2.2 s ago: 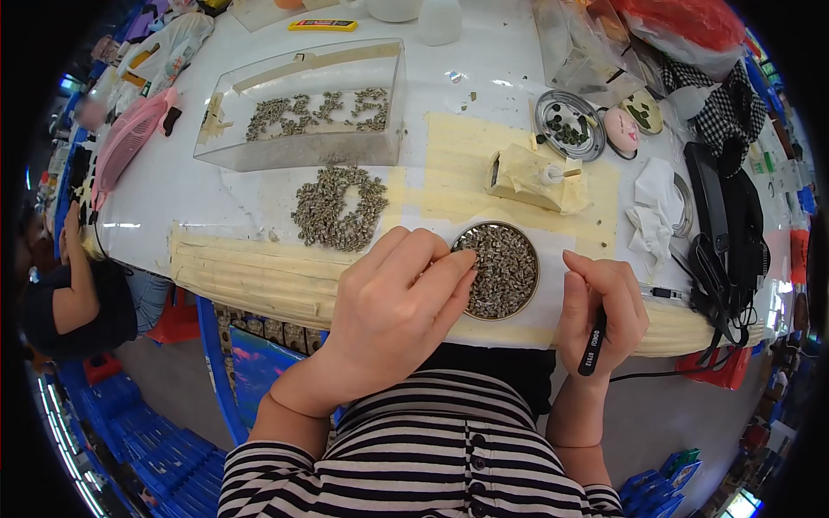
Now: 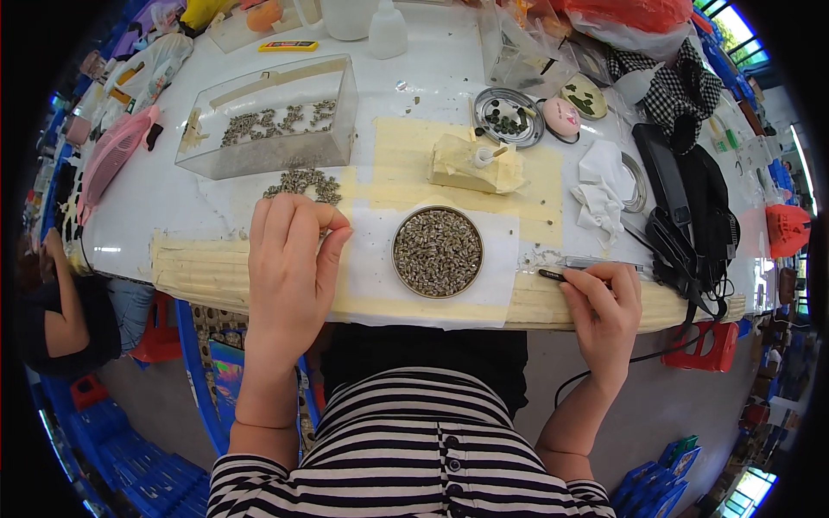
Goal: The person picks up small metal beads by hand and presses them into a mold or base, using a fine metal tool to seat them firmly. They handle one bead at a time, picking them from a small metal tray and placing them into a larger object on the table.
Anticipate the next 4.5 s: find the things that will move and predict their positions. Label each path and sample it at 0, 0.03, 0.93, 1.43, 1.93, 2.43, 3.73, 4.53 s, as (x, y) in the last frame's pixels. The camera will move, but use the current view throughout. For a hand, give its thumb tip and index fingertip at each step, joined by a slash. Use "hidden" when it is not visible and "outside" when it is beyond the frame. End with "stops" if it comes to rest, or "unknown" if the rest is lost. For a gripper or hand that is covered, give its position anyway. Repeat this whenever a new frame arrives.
black metal tweezers: (565, 277) (566, 277) (568, 272) (574, 270) (582, 269) stops
small metal bead: hidden hidden hidden hidden hidden (302, 178) (378, 231) (430, 212)
left hand: (341, 227)/(331, 224) (356, 231)/(345, 226) (450, 233)/(450, 226) (299, 218)/(293, 209) (333, 203)/(323, 196) (295, 188)/(292, 181) (367, 245)/(369, 227) (412, 226)/(419, 179)
right hand: (567, 288)/(576, 275) (568, 286)/(576, 273) (563, 277)/(575, 267) (530, 278)/(538, 267) (509, 257)/(522, 254) (508, 252)/(520, 248) (391, 238)/(385, 224) (442, 230)/(427, 196)

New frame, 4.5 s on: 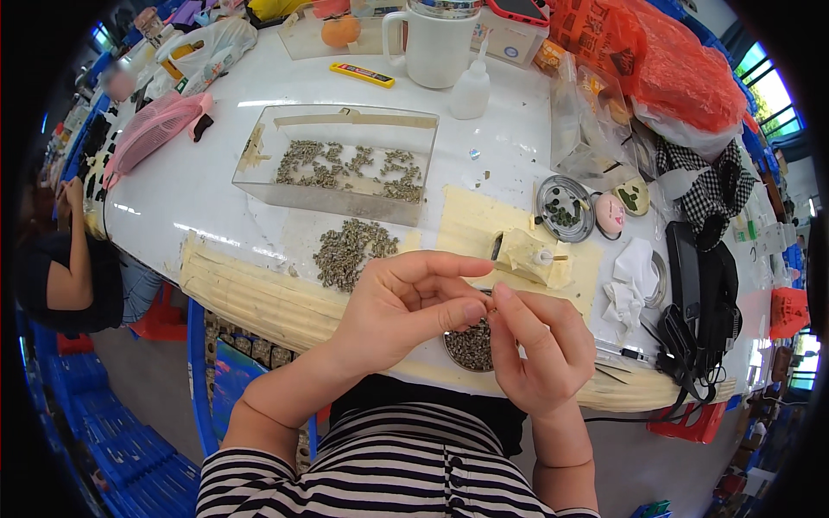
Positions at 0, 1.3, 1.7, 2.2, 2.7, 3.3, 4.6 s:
small metal bead: (490, 299) (495, 319) (494, 327) (493, 323) (494, 322) (495, 332) (494, 318)
left hand: (473, 310)/(483, 264) (480, 327)/(490, 308) (481, 335)/(495, 313) (478, 329)/(486, 311) (480, 331)/(487, 309) (477, 338)/(488, 320) (480, 325)/(486, 308)
right hand: (494, 314)/(494, 290) (492, 324)/(497, 312) (490, 333)/(495, 323) (491, 330)/(497, 314) (500, 329)/(502, 314) (494, 330)/(488, 323) (552, 259)/(566, 243)

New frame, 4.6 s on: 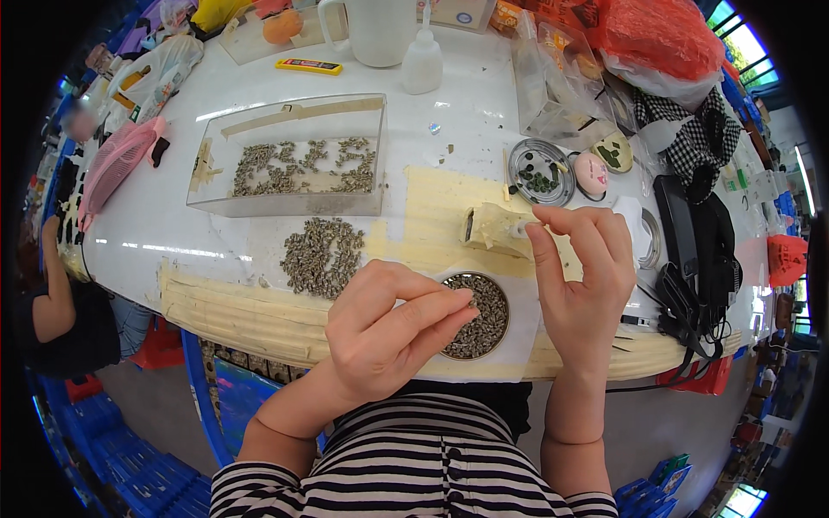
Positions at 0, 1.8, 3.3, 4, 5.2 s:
thin wood-handled applicator needle: (535, 221) hidden (551, 277) (538, 229) (538, 229)

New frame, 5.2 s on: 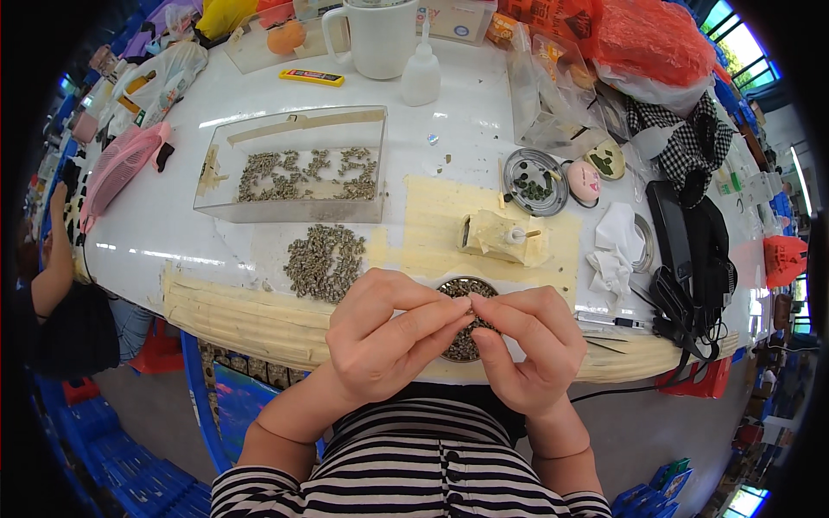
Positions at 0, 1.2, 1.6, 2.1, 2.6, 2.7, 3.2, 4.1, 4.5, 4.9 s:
small metal bead: (471, 310) (484, 340) (483, 326) (488, 329) (493, 340) (495, 341) (492, 327) (485, 329) (479, 332) (479, 325)
left hand: (456, 321)/(465, 299) (461, 347)/(477, 335) (460, 334)/(478, 320) (459, 340)/(483, 323) (466, 349)/(487, 333) (469, 350)/(489, 335) (467, 338)/(483, 318) (470, 336)/(480, 321) (467, 339)/(477, 319) (465, 332)/(474, 316)
right hand: (466, 328)/(474, 301) (478, 337)/(478, 332) (479, 327)/(489, 319) (485, 331)/(494, 321) (486, 338)/(486, 335) (487, 339)/(486, 335) (486, 326)/(494, 320) (485, 325)/(485, 324) (480, 330)/(476, 327) (488, 357)/(490, 346)

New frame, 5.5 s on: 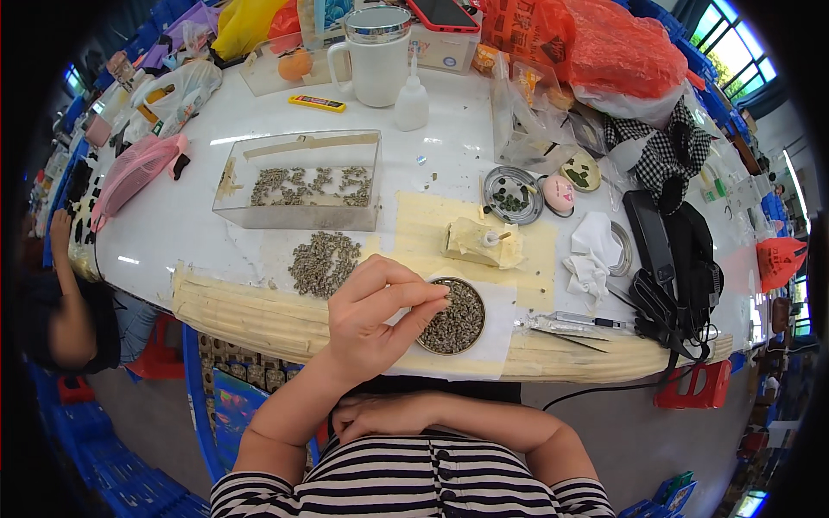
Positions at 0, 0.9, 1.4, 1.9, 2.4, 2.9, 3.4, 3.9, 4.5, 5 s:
small metal bead: (448, 297) (451, 304) (455, 306) (456, 308) (452, 304) (452, 301) (474, 293) (472, 304) (470, 300) (466, 296)
left hand: (435, 303)/(439, 291) (440, 311)/(444, 297) (442, 314)/(446, 298) (443, 313)/(448, 299) (440, 310)/(445, 295) (444, 305)/(446, 292) (464, 302)/(468, 284) (458, 310)/(464, 287) (455, 308)/(464, 286) (453, 304)/(460, 284)
right hand: (369, 447)/(355, 445) (402, 434)/(388, 429) (400, 429)/(393, 423) (414, 406)/(411, 409) (413, 366)/(412, 343) (472, 416)/(467, 390) (485, 311)/(488, 282) (466, 316)/(463, 297) (468, 311)/(472, 290) (466, 313)/(472, 293)

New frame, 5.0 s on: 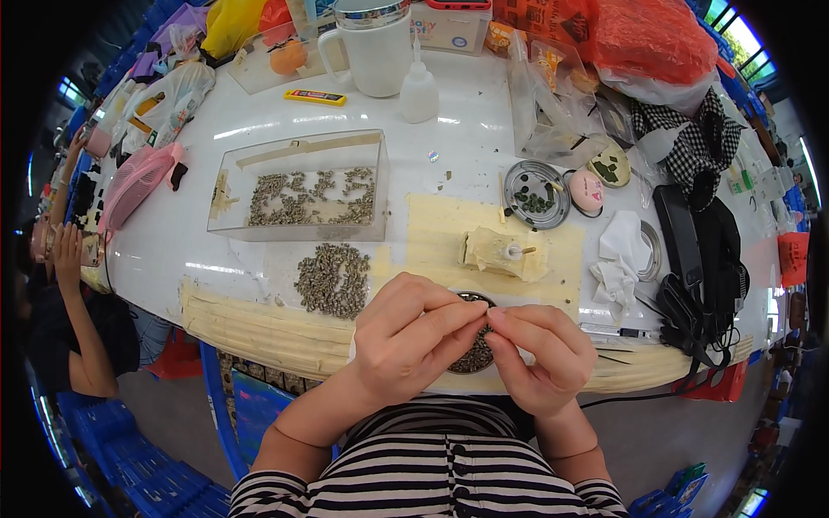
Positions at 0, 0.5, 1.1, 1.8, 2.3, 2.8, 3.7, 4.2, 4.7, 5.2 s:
small metal bead: (487, 315) (492, 319) (495, 315) (507, 337) (506, 331) (510, 338) (507, 333) (504, 328) (505, 329) (494, 314)
left hand: (473, 320)/(480, 303) (477, 328)/(483, 313) (477, 323)/(486, 307) (487, 348)/(500, 330) (484, 338)/(496, 323) (488, 347)/(499, 330) (491, 340)/(498, 325) (484, 338)/(496, 322) (487, 338)/(496, 321) (477, 323)/(483, 306)
right hand: (486, 331)/(493, 313) (492, 331)/(495, 308) (492, 327)/(502, 311) (492, 342)/(502, 330) (501, 325)/(512, 325) (508, 328)/(508, 332) (505, 326)/(506, 326) (502, 322)/(510, 321) (506, 323)/(510, 322) (501, 327)/(504, 311)

